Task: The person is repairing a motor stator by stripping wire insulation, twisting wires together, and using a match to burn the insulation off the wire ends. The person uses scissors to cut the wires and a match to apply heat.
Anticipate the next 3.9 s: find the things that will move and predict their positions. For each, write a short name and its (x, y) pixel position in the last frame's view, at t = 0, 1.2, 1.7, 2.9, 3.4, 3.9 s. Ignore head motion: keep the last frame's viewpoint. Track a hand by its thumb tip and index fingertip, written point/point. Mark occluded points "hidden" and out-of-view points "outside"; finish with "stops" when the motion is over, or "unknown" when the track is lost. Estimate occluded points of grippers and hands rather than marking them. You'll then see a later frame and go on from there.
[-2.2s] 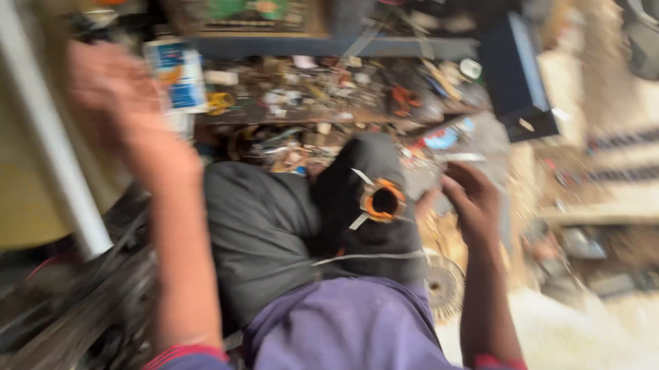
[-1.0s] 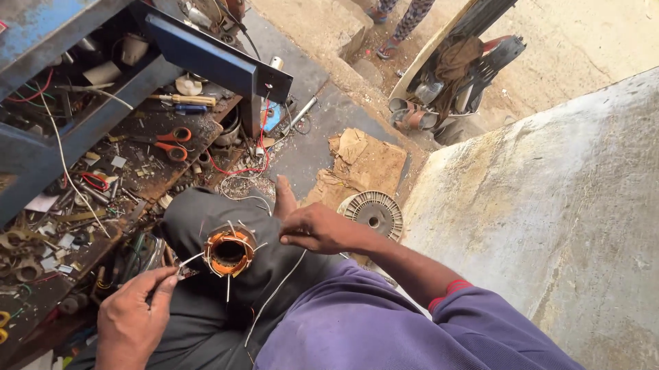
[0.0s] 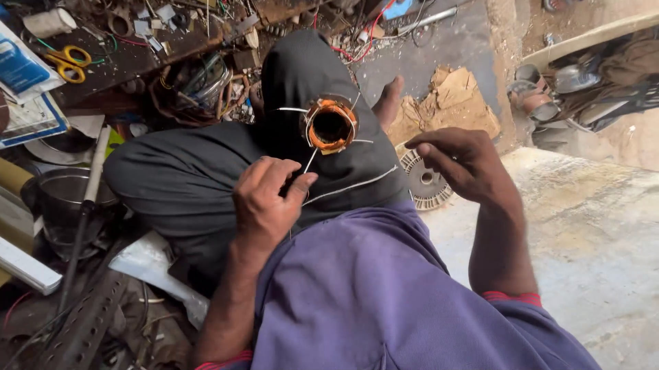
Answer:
small yellow and red matchbox: hidden hidden hidden (326, 218) (335, 238) (330, 210)
left hand: (315, 173)/(296, 163) (180, 213)/(172, 216) (188, 187)/(180, 199) (325, 240)/(322, 232) (339, 253)/(336, 246) (317, 232)/(311, 224)
right hand: (421, 151)/(413, 147) outside outside (339, 200)/(330, 200) (338, 214)/(324, 211) (347, 212)/(323, 194)

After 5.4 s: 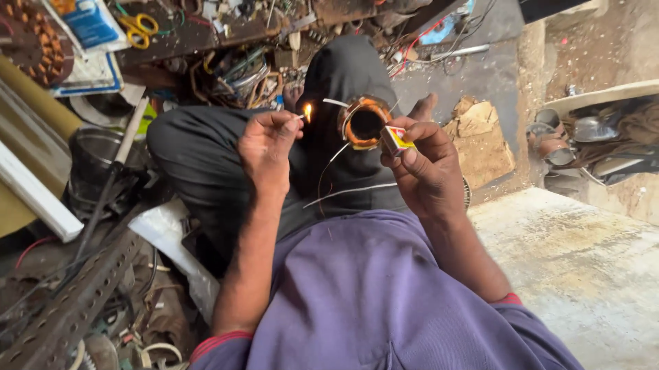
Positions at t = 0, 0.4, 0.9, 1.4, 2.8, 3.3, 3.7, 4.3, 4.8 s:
small yellow and red matchbox: (397, 140) (384, 178) (361, 203) (367, 201) (365, 199) (366, 203) (365, 201) (478, 87) (446, 45)
matchstick: (301, 116) (301, 106) (305, 109) (291, 111) (303, 107) (295, 114) (302, 113) (391, 86) (422, 82)
left hand: (293, 124)/(286, 119) (293, 113)/(292, 112) (293, 114)/(293, 113) (281, 118)/(281, 118) (293, 115)/(292, 115) (287, 120)/(285, 118) (292, 121)/(290, 117) (376, 83)/(375, 62) (415, 75)/(415, 40)
right hand: (408, 155)/(410, 135) (387, 197)/(389, 178) (362, 216)/(363, 200) (367, 215)/(369, 200) (367, 212)/(367, 194) (368, 213)/(368, 196) (368, 211)/(368, 194) (507, 93)/(489, 75) (484, 52)/(452, 43)

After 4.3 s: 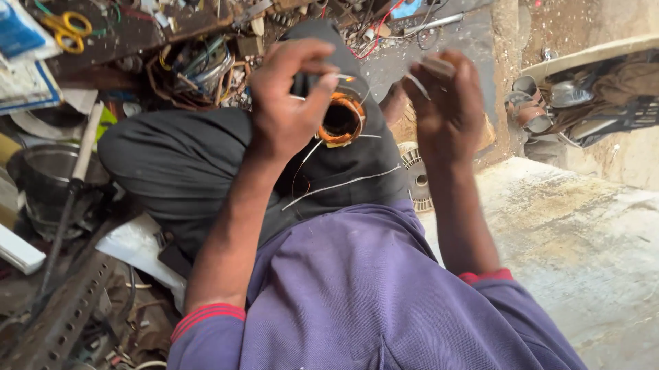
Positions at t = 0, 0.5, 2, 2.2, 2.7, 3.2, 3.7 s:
small yellow and red matchbox: (438, 68) (398, 28) (395, 19) (394, 23) (410, 14) (404, 24) (400, 34)
matchstick: (343, 77) (377, 69) (377, 40) (380, 43) (390, 44) (398, 58) (393, 72)
left hand: (328, 74)/(322, 53) (370, 62)/(364, 26) (366, 34)/(354, 1) (370, 34)/(364, 18) (378, 35)/outside (389, 53)/outside (388, 67)/(388, 19)
right hand: (467, 72)/(448, 55) (437, 31)/(405, 24) (433, 21)/(405, 6) (433, 27)/(406, 7) (445, 21)/(418, 3) (436, 25)/(412, 8) (432, 31)/(407, 17)

